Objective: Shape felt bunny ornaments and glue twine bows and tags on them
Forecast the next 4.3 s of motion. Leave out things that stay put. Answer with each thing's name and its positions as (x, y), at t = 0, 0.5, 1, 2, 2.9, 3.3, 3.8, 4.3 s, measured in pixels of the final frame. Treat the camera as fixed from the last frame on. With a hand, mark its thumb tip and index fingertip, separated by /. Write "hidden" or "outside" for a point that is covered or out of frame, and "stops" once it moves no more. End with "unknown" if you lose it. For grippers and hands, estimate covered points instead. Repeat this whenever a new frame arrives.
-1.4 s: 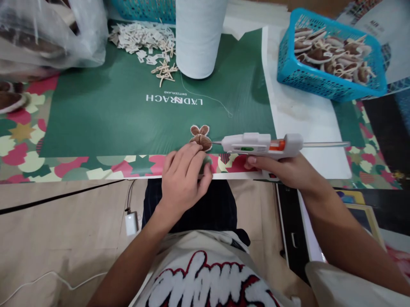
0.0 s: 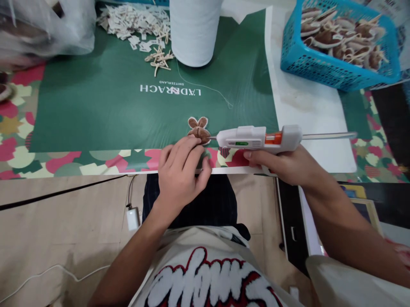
white hot glue gun: (262, 138) (265, 138) (268, 140) (327, 119) stops
brown felt bunny: (199, 132) (199, 133) (199, 133) (190, 130) (179, 134) (182, 130) (183, 131) (184, 132)
twine bow: hidden hidden hidden hidden (151, 70) (185, 91) (183, 126) (181, 126)
left hand: (204, 159)/(210, 152) (204, 159)/(209, 153) (204, 159)/(210, 153) (193, 162)/(199, 154) (172, 148)/(172, 133) (178, 140)/(178, 123) (180, 138)/(185, 122) (180, 135)/(186, 123)
right hand: (243, 153)/(253, 165) (246, 152)/(254, 163) (247, 156)/(250, 160) (318, 122)/(331, 138) (157, 71)/(156, 80) (190, 96)/(189, 99) (189, 124)/(186, 128) (187, 125)/(181, 131)

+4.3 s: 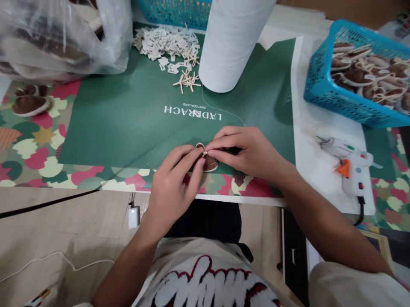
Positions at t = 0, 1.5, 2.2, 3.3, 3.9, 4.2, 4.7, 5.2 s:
left hand: (202, 162)/(209, 152) (200, 157)/(217, 151) (200, 153)/(213, 151) (200, 156)/(212, 153) (198, 156)/(211, 153) (191, 153)/(206, 148) (174, 188)/(186, 181) (177, 189)/(190, 181)
right hand: (209, 152)/(202, 156) (218, 157)/(210, 163) (219, 155)/(208, 158) (218, 158)/(204, 161) (216, 157)/(206, 158) (221, 149)/(211, 148) (194, 110)/(190, 108) (196, 123)/(196, 127)

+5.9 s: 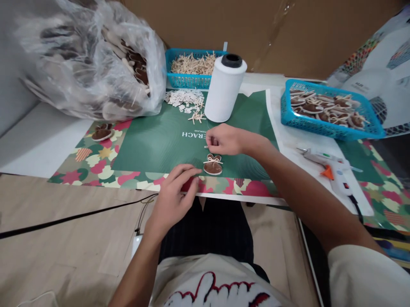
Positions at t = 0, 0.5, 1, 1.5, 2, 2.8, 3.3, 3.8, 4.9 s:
brown felt bunny: (213, 165) (216, 163) (218, 162) (217, 162) (218, 162) (217, 161) (218, 161) (219, 162) (222, 172)
small white tag: (206, 147) (225, 166) (222, 168) (222, 166) (223, 166) (222, 166) (223, 166) (223, 166) (227, 174)
left hand: (196, 180)/(204, 173) (211, 171)/(217, 164) (215, 172)/(222, 165) (213, 173)/(224, 169) (213, 173)/(224, 168) (214, 173)/(224, 166) (215, 172)/(224, 167) (214, 173)/(223, 166) (225, 233)/(231, 242)
right hand: (213, 149)/(213, 149) (227, 166)/(228, 170) (224, 168)/(229, 167) (227, 164)/(235, 163) (234, 169)/(226, 168) (229, 170)/(225, 166) (242, 177)/(243, 185) unknown

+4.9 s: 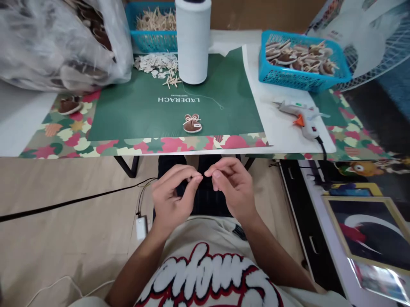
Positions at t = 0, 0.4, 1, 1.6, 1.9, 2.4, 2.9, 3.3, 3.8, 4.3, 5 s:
brown felt bunny: (192, 125) (192, 125) (192, 125) (190, 118) (189, 117) (188, 116) (188, 115) (188, 116) (187, 113) (187, 116) (189, 118)
left hand: (198, 176)/(202, 180) (174, 199)/(181, 199) (167, 211)/(162, 224) (189, 134)/(197, 123) (189, 134)/(196, 122) (189, 135)/(194, 122) (188, 134)/(193, 123) (189, 134)/(192, 123) (184, 136)/(188, 121) (188, 125)/(181, 109) (191, 129)/(184, 111)
right hand: (214, 171)/(216, 169) (212, 173)/(212, 172) (213, 135)/(211, 133) (201, 130)/(193, 125) (203, 131)/(194, 123) (201, 134)/(193, 127) (205, 131)/(198, 122) (199, 132)/(192, 126) (206, 127)/(200, 119) (194, 127)/(194, 124) (188, 119)/(187, 122)

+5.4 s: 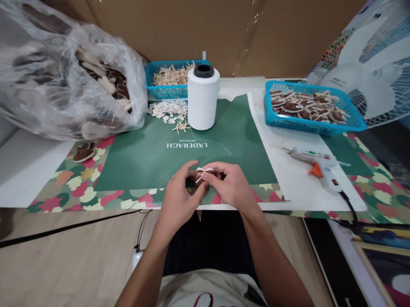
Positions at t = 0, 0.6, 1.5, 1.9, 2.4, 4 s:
brown felt bunny: (203, 176) (215, 173) (308, 69) (292, 82) (290, 88) hidden
brown felt bunny: (83, 153) (83, 153) hidden hidden hidden (89, 159)
twine bow: (202, 173) (214, 172) hidden hidden hidden hidden
left hand: (206, 181)/(201, 163) (223, 179)/(210, 163) (225, 180)/(228, 175) (226, 182)/(230, 177) (225, 183)/(230, 181) (99, 154)/(100, 153)
right hand: (202, 173)/(200, 172) (221, 177)/(214, 170) (307, 68)/(309, 69) (284, 82)/(290, 85) (291, 85)/(286, 85) unknown

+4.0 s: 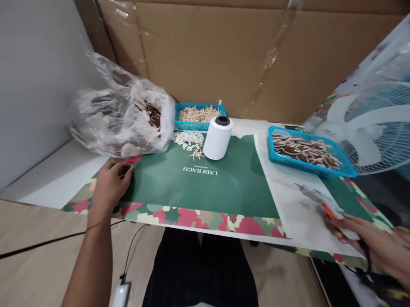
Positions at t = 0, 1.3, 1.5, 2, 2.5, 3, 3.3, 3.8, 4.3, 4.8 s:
white hot glue gun: hidden (267, 203) (266, 205) (264, 205) (264, 206) (264, 206) (265, 206) (265, 208) (271, 213) (266, 211)
brown felt bunny: (123, 171) (222, 201) (223, 201) (224, 202) (224, 202) stops
left hand: (136, 168)/(134, 167) (225, 224)/(231, 215) stops

